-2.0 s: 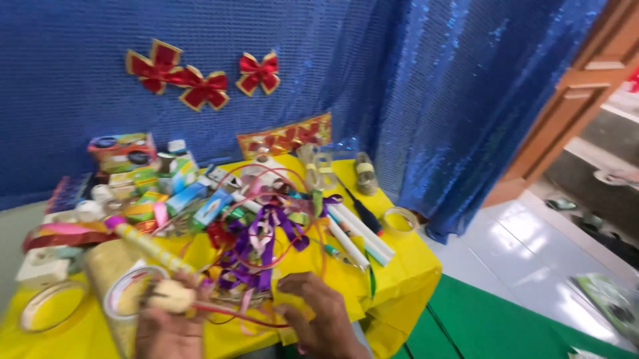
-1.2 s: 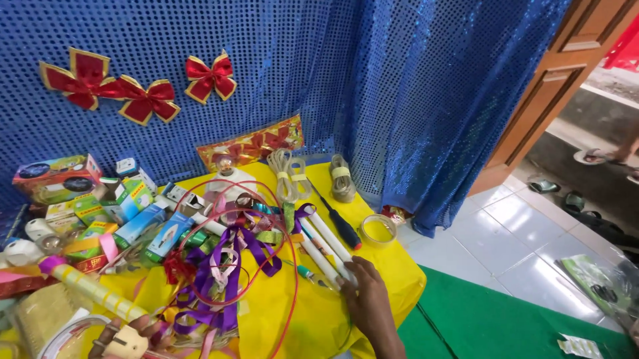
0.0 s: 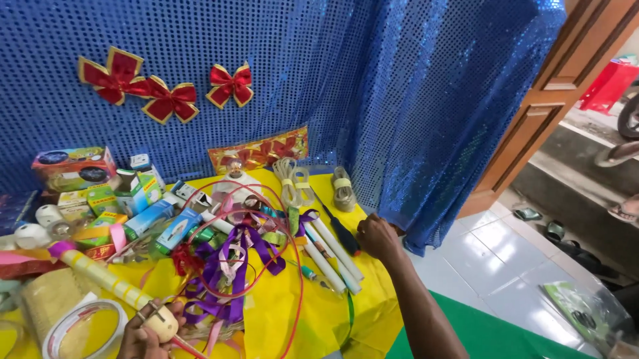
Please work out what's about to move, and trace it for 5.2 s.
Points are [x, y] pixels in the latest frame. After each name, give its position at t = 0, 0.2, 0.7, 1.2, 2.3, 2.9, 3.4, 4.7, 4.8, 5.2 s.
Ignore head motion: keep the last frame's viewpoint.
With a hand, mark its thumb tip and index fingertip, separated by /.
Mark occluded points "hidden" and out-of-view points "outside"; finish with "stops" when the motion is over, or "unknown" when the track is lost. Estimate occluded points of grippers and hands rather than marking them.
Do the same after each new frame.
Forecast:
cream electrical plug with red cable: [161, 322] [163, 322] [162, 323] [168, 321] [186, 319] [197, 321] [200, 318] [192, 318] [189, 317] [181, 318]
left hand: [143, 321]/[159, 304] [143, 322]/[157, 304] [150, 333]/[157, 305] [150, 326]/[160, 304] [188, 335]/[187, 306] [202, 333]/[196, 309] [201, 334]/[197, 308] [192, 333]/[194, 305] [194, 330]/[192, 302] [185, 331]/[180, 305]
right hand: [357, 232]/[359, 231] [356, 230]/[360, 233] [362, 232]/[362, 233] [307, 243]/[307, 242] outside/[209, 356] [216, 341]/[219, 335] [210, 335]/[216, 330] [205, 329]/[203, 322] [203, 328]/[198, 319] [198, 331]/[189, 320]

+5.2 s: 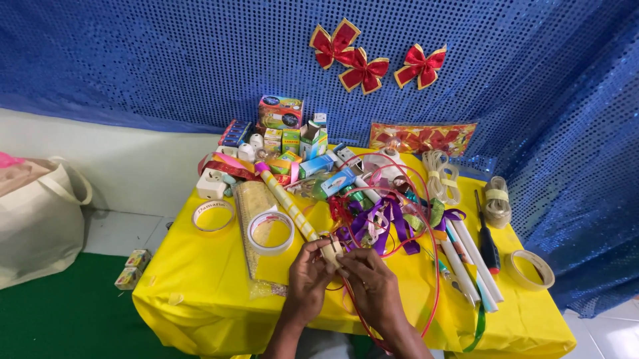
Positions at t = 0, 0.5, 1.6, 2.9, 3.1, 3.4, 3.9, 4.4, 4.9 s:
black screwdriver with red end cap: [487, 243] [487, 243] [511, 235] [438, 293] stops
right hand: [342, 271]/[338, 259] [361, 272]/[356, 258] [512, 240]/[516, 244] [474, 318]/[474, 292] [474, 318]/[474, 293] [474, 318]/[474, 295] [474, 317]/[472, 295] [476, 317]/[467, 296] [480, 317]/[474, 298]

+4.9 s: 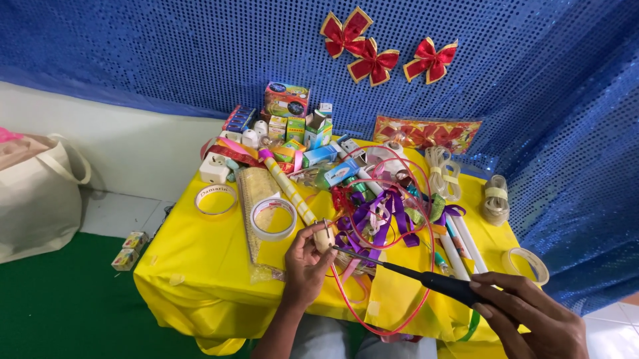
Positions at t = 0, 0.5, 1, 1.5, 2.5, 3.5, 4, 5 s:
black screwdriver with red end cap: [436, 282] [434, 282] [434, 280] [433, 275] [441, 256] [442, 248] [442, 249] [445, 260]
right hand: [478, 304]/[473, 287] [475, 304]/[470, 286] [473, 303]/[464, 280] [469, 296]/[465, 272] [475, 272]/[484, 244] [472, 256]/[515, 214] [491, 275]/[515, 217] [486, 268]/[528, 232]

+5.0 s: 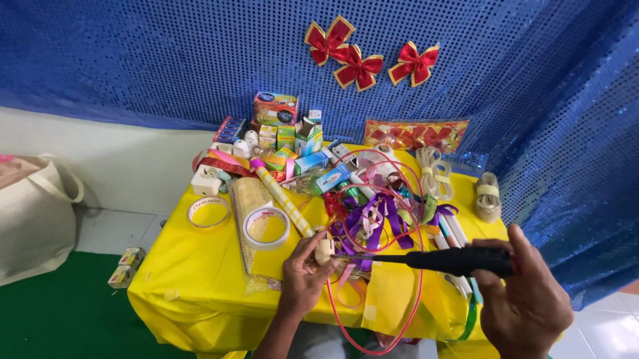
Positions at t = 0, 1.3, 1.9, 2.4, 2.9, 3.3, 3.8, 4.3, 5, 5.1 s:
black screwdriver with red end cap: [434, 260] [435, 263] [442, 261] [441, 264] [442, 263] [442, 265] [450, 274] [445, 274] [432, 274] [434, 276]
left hand: [337, 261]/[324, 230] [338, 262]/[328, 235] [342, 269]/[332, 245] [340, 268]/[331, 243] [340, 268]/[332, 243] [340, 266]/[329, 236] stops
right hand: [474, 266]/[513, 228] [479, 275]/[524, 224] [481, 270]/[534, 224] [479, 274]/[533, 224] [471, 279]/[526, 226] [465, 281]/[521, 239] [475, 284]/[528, 259] [468, 284]/[518, 262] [465, 288]/[513, 247] [465, 298]/[516, 250]

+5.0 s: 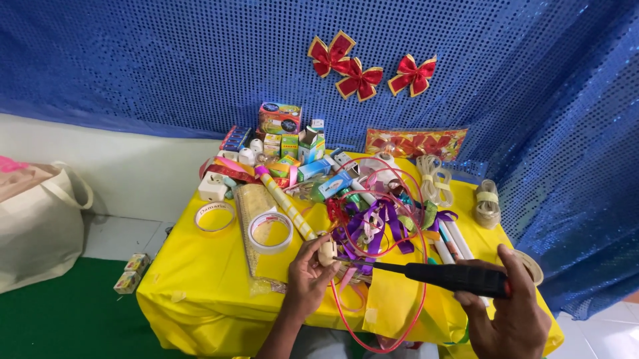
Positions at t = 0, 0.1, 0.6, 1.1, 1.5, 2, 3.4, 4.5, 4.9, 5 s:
black screwdriver with red end cap: [431, 274] [436, 274] [447, 278] [488, 269] [457, 264] [604, 264] [504, 243] [527, 228] stops
left hand: [339, 264]/[331, 237] [339, 265]/[332, 237] [340, 267]/[334, 244] [342, 269]/[335, 247] [344, 269]/[338, 247] [335, 264]/[324, 240] [335, 263]/[325, 242] [334, 263]/[325, 243] [328, 260]/[315, 237] [329, 260]/[316, 238]
right hand: [463, 288]/[508, 248] [463, 297]/[511, 250] [460, 289]/[493, 254] [456, 290]/[494, 270] [455, 299]/[496, 279] [582, 290]/outside [487, 273]/[490, 265] [453, 263]/[458, 255] [419, 259]/[429, 246] [421, 261]/[429, 245]

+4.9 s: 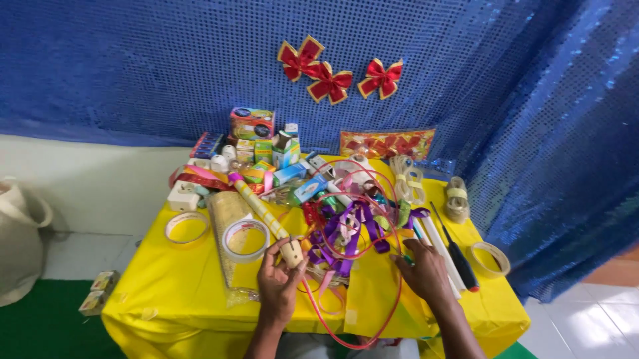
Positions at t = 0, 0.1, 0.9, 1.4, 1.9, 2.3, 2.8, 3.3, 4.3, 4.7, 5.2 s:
cream electrical plug with red cable: [292, 253] [292, 254] [290, 252] [294, 245] [300, 217] [304, 215] [301, 210] [307, 210] [262, 206] [275, 206] [290, 201]
left hand: [304, 263]/[290, 241] [305, 264]/[292, 242] [300, 263]/[291, 242] [302, 252]/[289, 232] [304, 225]/[297, 205] [306, 224]/[301, 204] [308, 222]/[294, 204] [314, 223]/[297, 207] [265, 223]/[253, 206] [325, 228]/[312, 212] [343, 208]/[342, 196]
right hand: [394, 256]/[403, 243] [396, 258]/[403, 242] [431, 242]/[427, 224] [493, 227]/[499, 209] [468, 235]/[468, 219] [456, 246]/[457, 229] [451, 260]/[452, 240] [454, 266]/[454, 246] [419, 278]/[419, 271] [384, 272]/[388, 259] [390, 259]/[395, 251]

